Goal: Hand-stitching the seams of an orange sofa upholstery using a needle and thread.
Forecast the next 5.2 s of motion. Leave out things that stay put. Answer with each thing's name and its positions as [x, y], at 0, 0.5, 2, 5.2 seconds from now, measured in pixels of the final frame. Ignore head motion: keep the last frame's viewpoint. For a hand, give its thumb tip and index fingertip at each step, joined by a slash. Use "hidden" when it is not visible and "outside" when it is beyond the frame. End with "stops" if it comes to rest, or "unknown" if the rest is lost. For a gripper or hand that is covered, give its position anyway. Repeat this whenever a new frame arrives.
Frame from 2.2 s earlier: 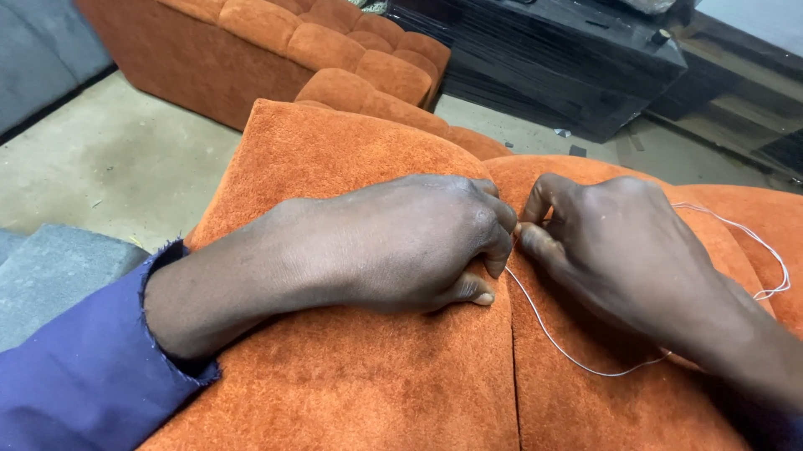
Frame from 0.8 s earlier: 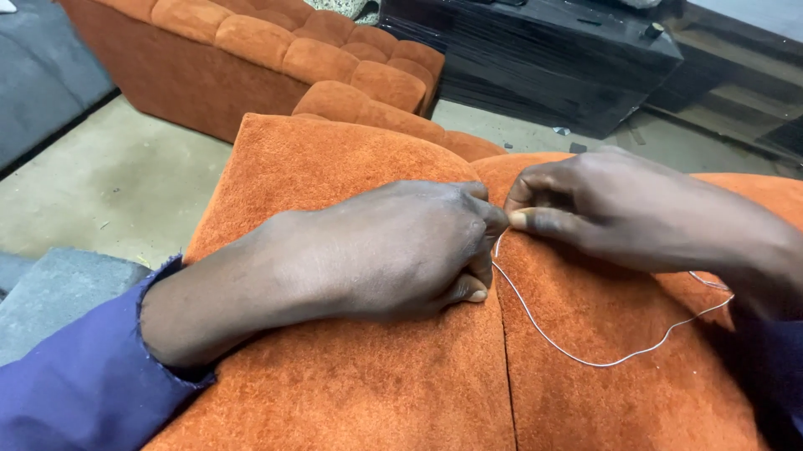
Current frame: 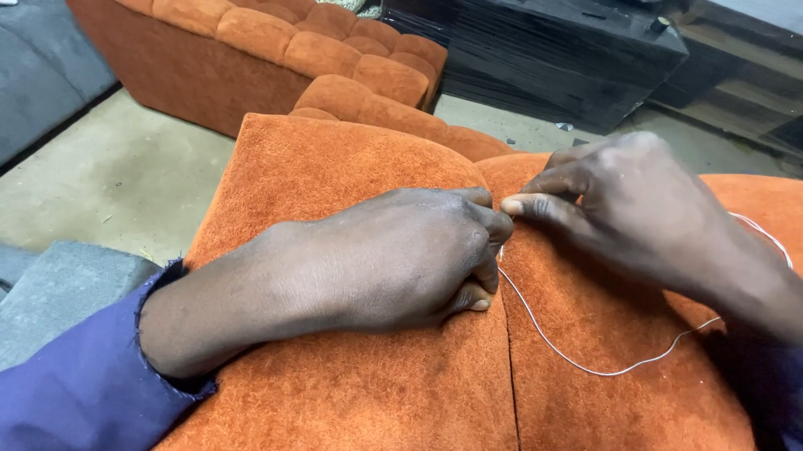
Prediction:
curved metal needle: hidden hidden [529, 220] [468, 200]
white thread: [611, 373] [613, 373] [632, 372] [613, 220]
left hand: [480, 296]/[451, 299] [476, 295]/[448, 298] [525, 352]/[519, 312] [517, 194]/[454, 224]
right hand: [513, 206]/[520, 205] [506, 208]/[514, 211] [506, 234]/[521, 233] [801, 16]/outside

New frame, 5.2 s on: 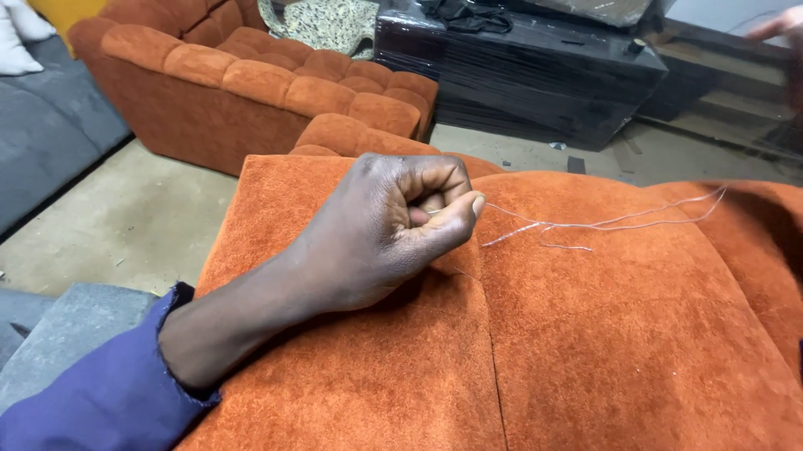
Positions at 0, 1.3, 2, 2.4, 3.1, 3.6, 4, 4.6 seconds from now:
curved metal needle: [434, 210] [575, 202] [532, 230] [492, 252] [481, 264] [477, 268] [479, 278] [484, 296]
white thread: [583, 225] [553, 253] [523, 240] [544, 193] [579, 206] [583, 193] [561, 286] [565, 288]
left hand: [476, 203]/[423, 231] [485, 221]/[482, 221] [435, 271]/[466, 296] [433, 270]/[467, 298] [438, 271]/[466, 297] [439, 274]/[466, 299] [446, 287]/[473, 306] [444, 285]/[475, 308]
right hand: [736, 36]/[743, 42] [586, 217]/[627, 274] [549, 212]/[554, 248] [515, 236]/[496, 248] [507, 252]/[492, 250] [494, 246]/[488, 263] [493, 248]/[490, 273] [487, 268]/[493, 289]

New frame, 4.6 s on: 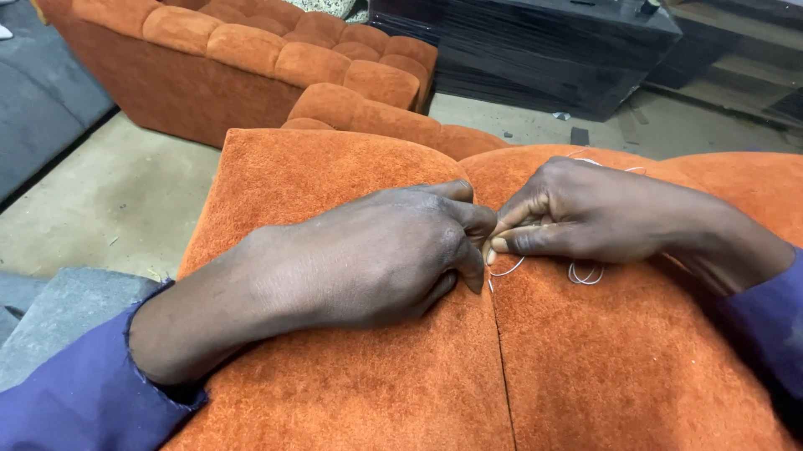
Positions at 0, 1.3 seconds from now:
curved metal needle: [489, 282] [502, 313]
white thread: [577, 273] [508, 273]
left hand: [447, 273]/[481, 296] [477, 213]/[482, 212]
right hand: [493, 252]/[499, 274] [493, 240]/[495, 253]

